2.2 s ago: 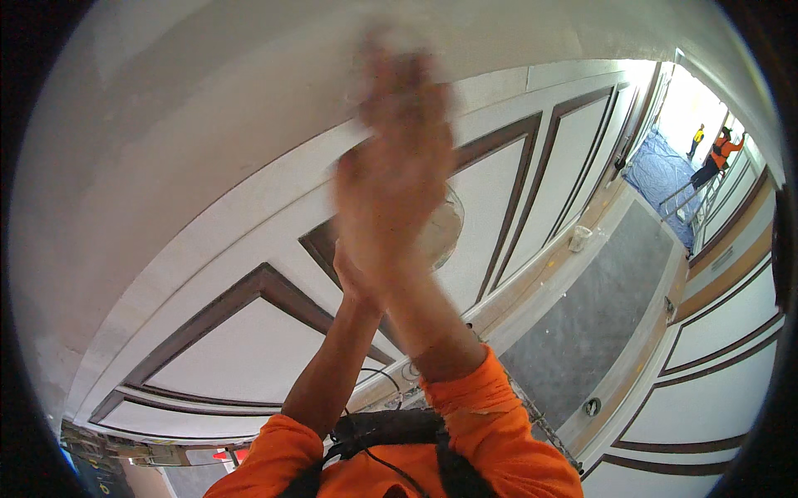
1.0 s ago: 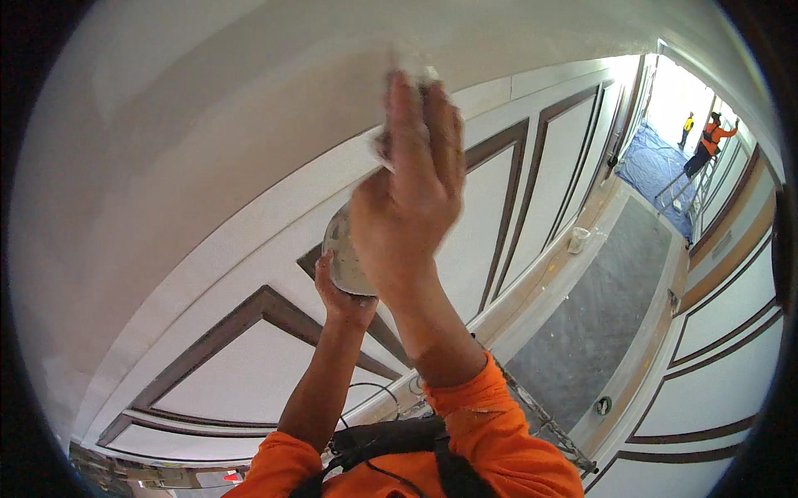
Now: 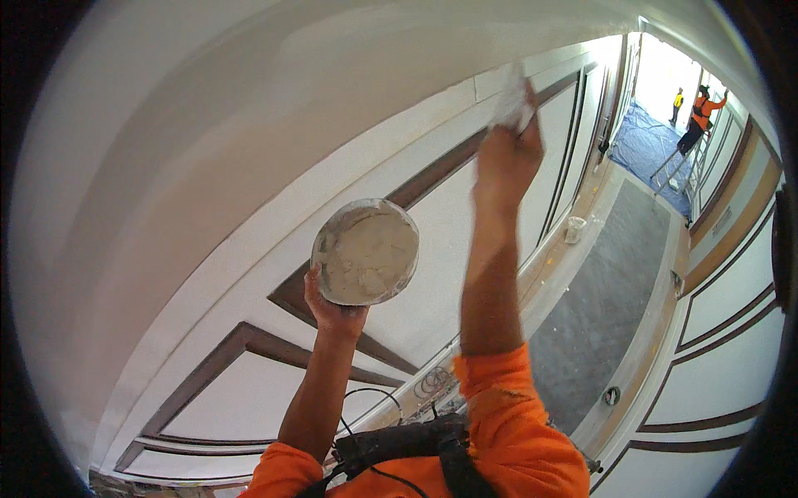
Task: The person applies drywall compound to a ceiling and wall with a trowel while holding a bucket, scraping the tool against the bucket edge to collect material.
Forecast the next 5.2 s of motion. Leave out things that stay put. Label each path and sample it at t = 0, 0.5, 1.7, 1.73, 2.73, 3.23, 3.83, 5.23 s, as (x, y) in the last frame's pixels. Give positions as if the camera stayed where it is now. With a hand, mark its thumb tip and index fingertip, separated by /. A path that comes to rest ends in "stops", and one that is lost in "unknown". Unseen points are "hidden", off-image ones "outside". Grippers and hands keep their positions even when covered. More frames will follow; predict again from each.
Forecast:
small round bucket of compound: (365, 251) (414, 240) (292, 312) (289, 312) (411, 314) (423, 320) (432, 340) (410, 335)
flat red plaster-covered scraper: (512, 100) (326, 130) (226, 298) (215, 312) (528, 232) (461, 290) (427, 338) (423, 325)
left hand: (311, 268)/(336, 243) (335, 256)/(355, 233) (235, 350)/(254, 320) (234, 351)/(252, 322) (372, 342)/(382, 316) (373, 312)/(395, 300) (377, 327)/(402, 313) (358, 340)/(382, 320)
right hand: (493, 125)/(510, 87) (331, 197)/(316, 126) (229, 325)/(234, 294) (223, 337)/(226, 307) (543, 249)/(534, 224) (487, 287)/(465, 272) (449, 325)/(421, 329) (435, 299)/(424, 305)

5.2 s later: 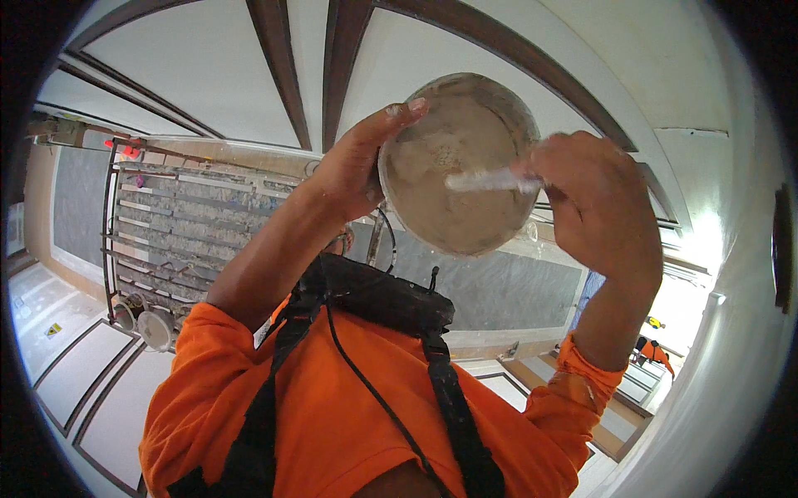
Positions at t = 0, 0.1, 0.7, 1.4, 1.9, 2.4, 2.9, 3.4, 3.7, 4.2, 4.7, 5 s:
small round bucket of compound: (459, 164) (458, 164) (453, 152) (438, 155) (445, 172) (446, 171) (451, 168) (454, 164) (455, 164) (446, 165) (452, 166) (435, 164)
flat red plaster-covered scraper: (496, 182) (498, 219) (525, 164) (470, 213) (468, 243) (468, 218) (462, 229) (432, 220) (422, 214) (473, 234) (470, 206) (520, 208)
left hand: (417, 99)/(445, 112) (415, 105)/(440, 115) (426, 113)/(424, 117) (388, 96)/(422, 103) (389, 105)/(438, 109) (393, 96)/(444, 106) (399, 111)/(425, 107) (402, 95)/(440, 103) (406, 98)/(441, 106) (401, 125)/(420, 106) (401, 103)/(434, 104) (393, 129)/(420, 102)
right hand: (545, 187)/(529, 173) (546, 215)/(522, 203) (554, 185)/(539, 163) (509, 233)/(477, 218) (495, 266)/(485, 251) (505, 252)/(471, 231) (501, 252)/(467, 228) (475, 235)/(442, 208) (477, 233)/(431, 203) (527, 251)/(485, 236) (523, 221)/(490, 212) (557, 233)/(529, 217)

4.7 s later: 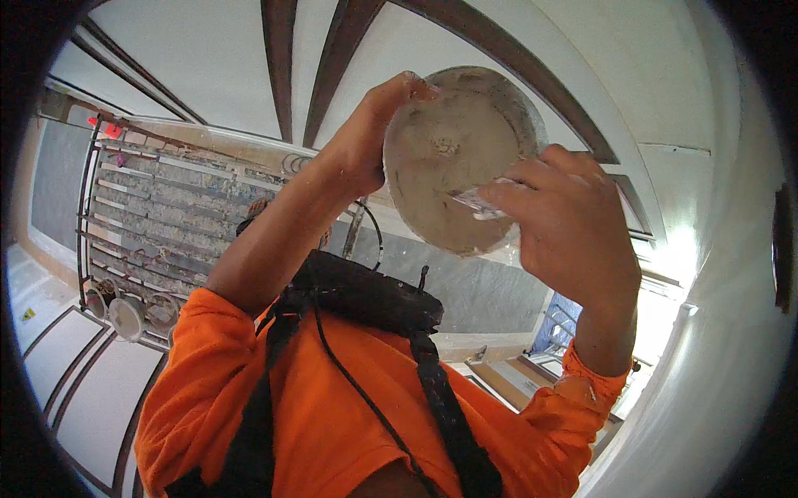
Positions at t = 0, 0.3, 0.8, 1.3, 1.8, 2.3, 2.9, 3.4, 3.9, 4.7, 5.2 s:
small round bucket of compound: (463, 161) (450, 157) (459, 154) (459, 157) (448, 173) (444, 182) (460, 165) stops
flat red plaster-covered scraper: (480, 199) (528, 204) (513, 218) (494, 203) (504, 191) (532, 146) (508, 215) (467, 237) (470, 191) (482, 217) (482, 226)
left hand: (423, 96)/(449, 101) (416, 118)/(439, 97) (422, 89)/(453, 96) (417, 84)/(453, 95) (432, 105)/(448, 96) (456, 81)/(479, 101) (463, 142)/(470, 81) (452, 145)/(456, 81) (462, 136)/(463, 87) (453, 117)/(460, 90) (446, 78)/(463, 95)
right hand: (529, 217)/(499, 206) (561, 229)/(537, 213) (528, 248)/(503, 234) (527, 227)/(499, 210) (518, 222)/(497, 203) (514, 200)/(514, 182) (506, 228)/(511, 210) (515, 254)/(482, 235) (514, 214)/(482, 187) (526, 231)/(502, 216) (518, 242)/(490, 226)

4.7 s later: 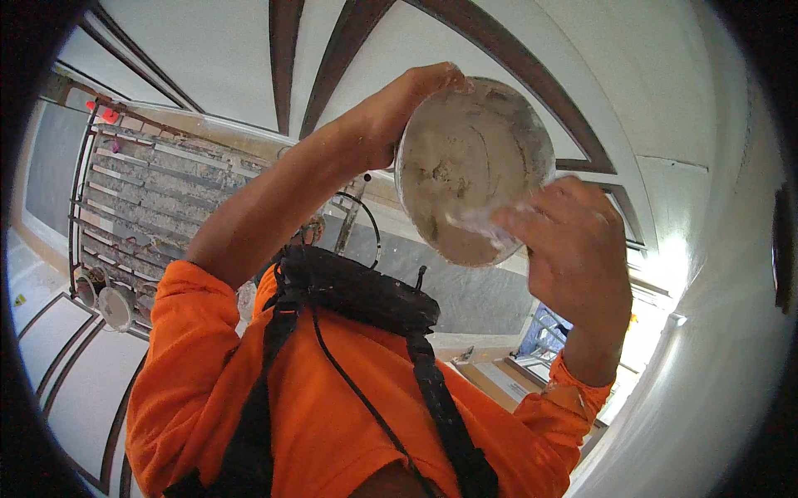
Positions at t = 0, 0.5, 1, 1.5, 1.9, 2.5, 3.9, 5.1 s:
small round bucket of compound: (475, 171) (471, 171) (478, 168) (485, 165) (480, 165) (481, 157) (458, 115) (464, 138)
flat red plaster-covered scraper: (489, 224) (488, 233) (474, 237) (463, 200) (508, 223) (497, 200) (557, 200) (570, 254)
left hand: (467, 123)/(474, 96) (462, 83)/(475, 100) (477, 94)/(478, 80) (484, 121)/(488, 94) (467, 122)/(482, 98) (474, 92)/(483, 85) (395, 53)/(444, 53) (390, 91)/(439, 81)
right hand: (531, 241)/(509, 224) (523, 251)/(497, 234) (517, 249)/(485, 229) (515, 220)/(481, 199) (551, 230)/(526, 219) (549, 207)/(513, 195) (555, 241)/(544, 217) (554, 277)/(570, 240)

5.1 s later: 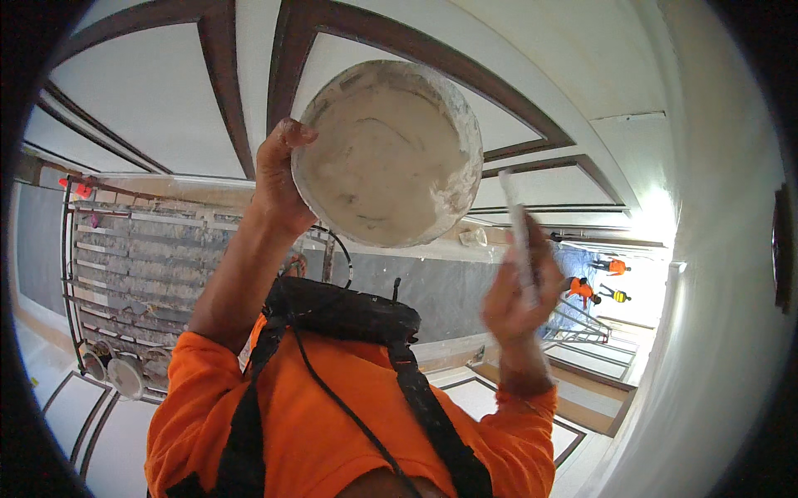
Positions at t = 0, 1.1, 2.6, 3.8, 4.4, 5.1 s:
small round bucket of compound: (388, 153) (377, 153) (278, 183) (304, 146) (262, 133) (154, 194)
flat red plaster-covered scraper: (520, 237) (512, 191) (427, 249) (411, 202) (640, 172) (650, 114)
left hand: (307, 131)/(357, 106) (275, 118)/(327, 103) (253, 153)/(293, 156) (206, 147)/(277, 117) (216, 186)/(228, 122) (212, 249)/(123, 224)
right hand: (509, 262)/(517, 222) (518, 209)/(520, 193) (416, 265)/(433, 256) (475, 230)/(458, 200) (629, 175)/(637, 184) (624, 81)/(647, 119)

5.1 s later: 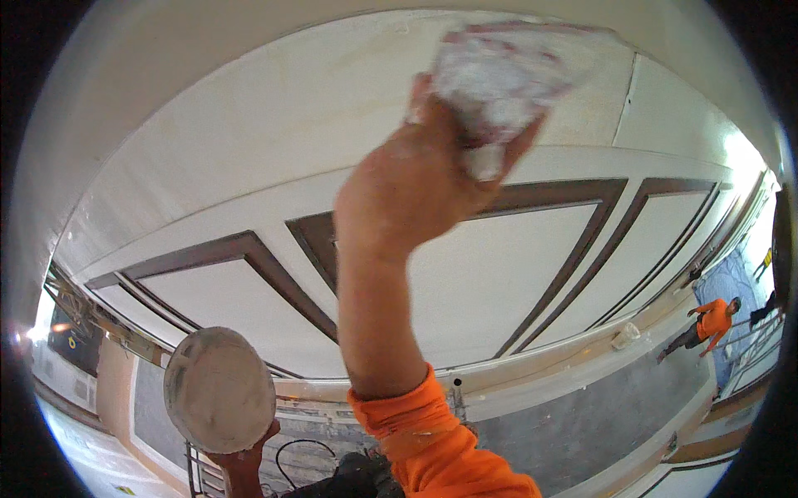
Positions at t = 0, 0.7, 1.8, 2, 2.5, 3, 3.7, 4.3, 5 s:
small round bucket of compound: (219, 390) (210, 386) (257, 369) (273, 366) (252, 378) (315, 318) (311, 304) (279, 343) (249, 337)
flat red plaster-covered scraper: (511, 85) (570, 85) (291, 375) (300, 384) (299, 367) (397, 308) (426, 269) (324, 285) (284, 235)
left hand: (276, 432)/(196, 403) (258, 427)/(196, 399) (211, 396)/(230, 350) (230, 381)/(258, 343) (219, 400)/(248, 361) (266, 338)/(316, 299) (235, 336)/(283, 279) (231, 358)/(263, 316) (204, 361)/(238, 320)
right hand: (436, 103)/(528, 91) (529, 93)/(577, 89) (315, 356)/(294, 356) (309, 368)/(314, 370) (293, 347)/(282, 352) (428, 322)/(418, 269) (447, 281)/(418, 246) (344, 309)/(330, 311) (314, 248)/(277, 252)

